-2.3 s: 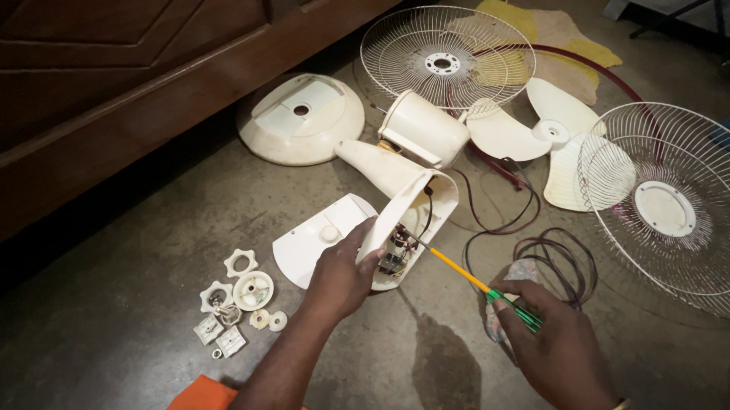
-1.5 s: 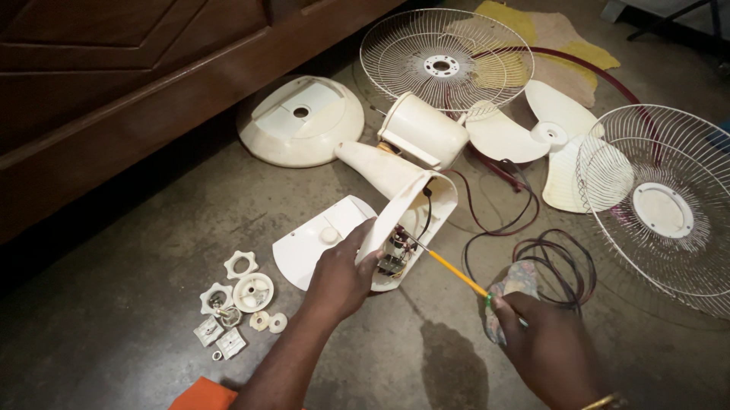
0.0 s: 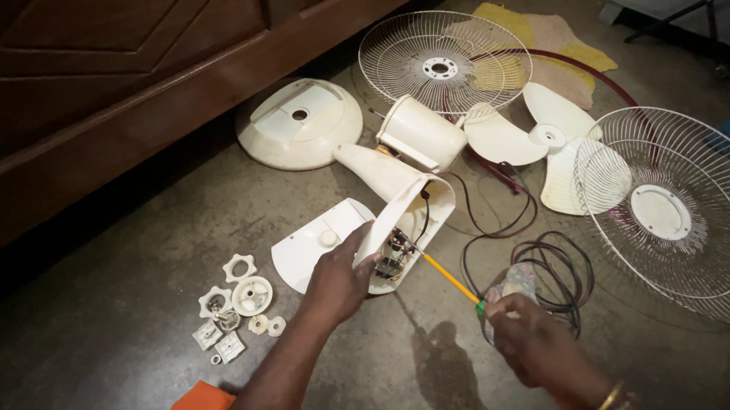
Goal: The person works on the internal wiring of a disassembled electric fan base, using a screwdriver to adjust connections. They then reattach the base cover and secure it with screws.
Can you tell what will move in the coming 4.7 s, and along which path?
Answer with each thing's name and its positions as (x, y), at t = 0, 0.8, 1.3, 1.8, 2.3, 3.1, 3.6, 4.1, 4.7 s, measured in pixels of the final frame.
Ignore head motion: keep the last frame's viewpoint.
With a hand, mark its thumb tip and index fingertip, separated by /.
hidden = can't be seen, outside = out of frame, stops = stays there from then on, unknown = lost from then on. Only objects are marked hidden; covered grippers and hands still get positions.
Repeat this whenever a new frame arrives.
right hand: (487, 314)/(491, 316) (498, 318)/(505, 302) (496, 317)/(503, 304) (485, 319)/(496, 310) (488, 311)/(493, 311) (488, 318)/(495, 300) (493, 311)/(498, 300) (477, 312)/(481, 302) (469, 314)/(469, 304)

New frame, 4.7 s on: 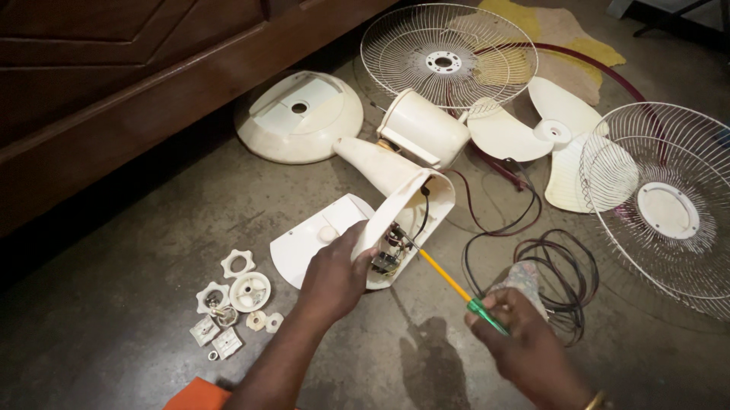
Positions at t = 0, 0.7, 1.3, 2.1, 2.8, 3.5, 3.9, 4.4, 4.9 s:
right hand: (470, 313)/(471, 304) (478, 310)/(474, 314) (481, 307)/(487, 299) (478, 304)/(486, 293) (478, 304)/(483, 292) (473, 308)/(478, 286) (468, 308)/(470, 285) (482, 310)/(491, 293) (473, 307)/(479, 298)

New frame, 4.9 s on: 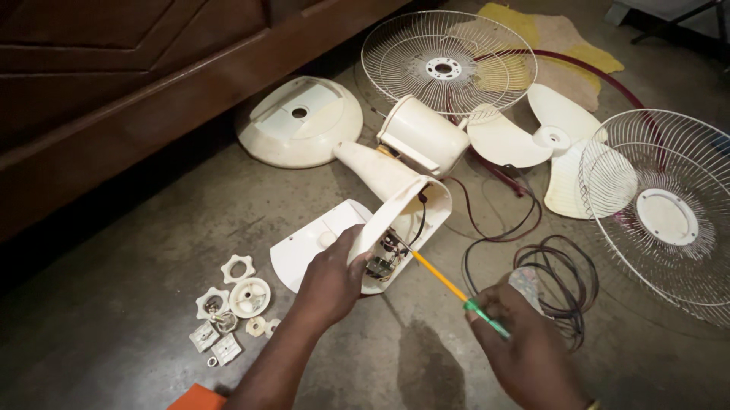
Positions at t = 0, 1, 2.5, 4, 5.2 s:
right hand: (472, 312)/(479, 303) (471, 315)/(473, 289) (481, 308)/(483, 295) (476, 307)/(478, 296) (467, 315)/(468, 289)

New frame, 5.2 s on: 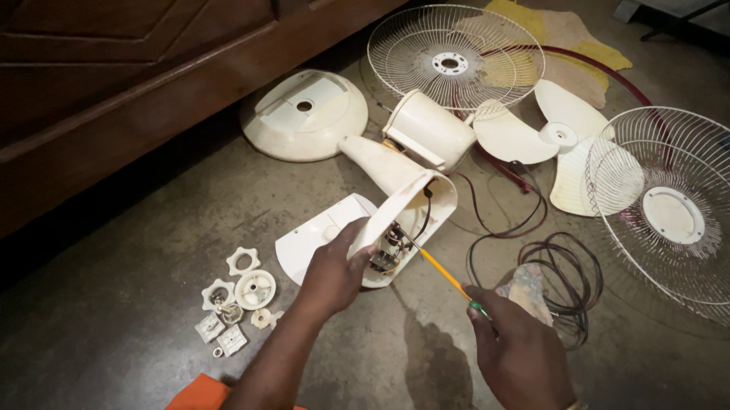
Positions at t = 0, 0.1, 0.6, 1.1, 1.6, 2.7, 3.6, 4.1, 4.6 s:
yellow screwdriver with green handle: (451, 279) (452, 284) (460, 276) (453, 278) (452, 279) (444, 265) (469, 273) (477, 266) (494, 255)
right hand: (471, 313)/(472, 287) (472, 315)/(471, 292) (477, 302)/(481, 286) (478, 303)/(477, 289) (473, 302)/(476, 284) (467, 305)/(470, 280) (485, 299)/(485, 299) (491, 290)/(496, 289) (509, 291)/(510, 279)

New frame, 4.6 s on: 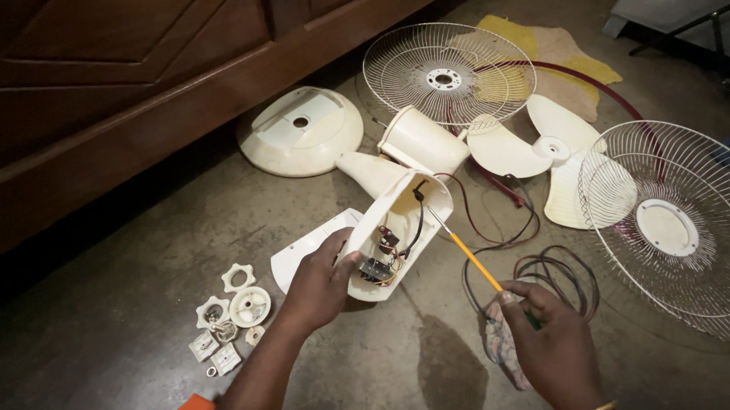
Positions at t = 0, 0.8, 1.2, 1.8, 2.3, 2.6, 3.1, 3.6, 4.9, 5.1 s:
yellow screwdriver with green handle: (484, 271) (514, 272) (488, 282) (390, 338) (388, 343) (392, 354) stops
white fan body with motor and switch housing: (394, 187) (389, 212) (426, 246) (426, 246) (426, 246) (426, 246) (426, 246) (426, 232) (393, 214) (390, 203)
white plastic cover plate with peg: (317, 248) (317, 248) (317, 248) (330, 254) (314, 231) (381, 235) (482, 354) (464, 332) (410, 255) (409, 252)
left hand: (357, 255)/(356, 233) (376, 270)/(368, 245) (355, 260)/(345, 240) (330, 293)/(297, 233) (296, 229)/(284, 226) (357, 267)/(345, 247) (419, 315)/(405, 312) (417, 326)/(429, 284) (392, 289)/(373, 252) (386, 280)/(365, 248)
right hand: (505, 301)/(506, 289) (533, 291)/(537, 290) (506, 315)/(504, 305) (426, 385)/(406, 346) (421, 392)/(413, 362) (440, 318)/(431, 316) (531, 306)/(450, 295) (512, 305)/(450, 290) (411, 258)/(419, 250) (432, 257)/(439, 251)

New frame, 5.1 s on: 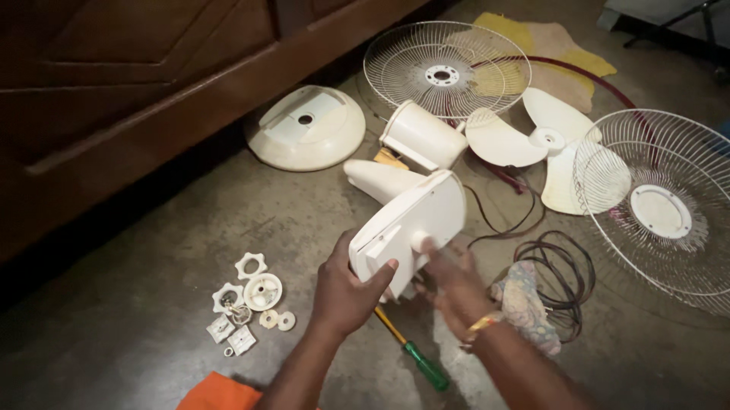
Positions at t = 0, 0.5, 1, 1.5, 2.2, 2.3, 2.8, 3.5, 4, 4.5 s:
white fan body with motor and switch housing: (397, 187) (392, 182) (386, 182) (385, 174) (380, 180) (381, 181) (383, 152) (326, 179) (313, 183) (298, 187)
white plastic cover plate with peg: (414, 237) (416, 237) (422, 236) (393, 233) (400, 244) (400, 246) (378, 222) (383, 227) (390, 220) (386, 220)
left hand: (392, 264)/(371, 235) (383, 272)/(370, 229) (370, 261)/(367, 218) (326, 228)/(337, 214) (370, 252)/(349, 226) (372, 249)/(354, 228) (340, 224)/(326, 217) (356, 231)/(336, 225) (368, 225)/(349, 220) (366, 224)/(348, 216)
right hand: (435, 243)/(441, 239) (458, 223)/(455, 217) (466, 229)/(464, 220) (440, 243)/(447, 230) (458, 211)/(449, 201) (455, 214)/(450, 205) (442, 213)/(456, 195) (472, 245)/(439, 250) (277, 308)/(277, 299) (265, 303)/(270, 298)

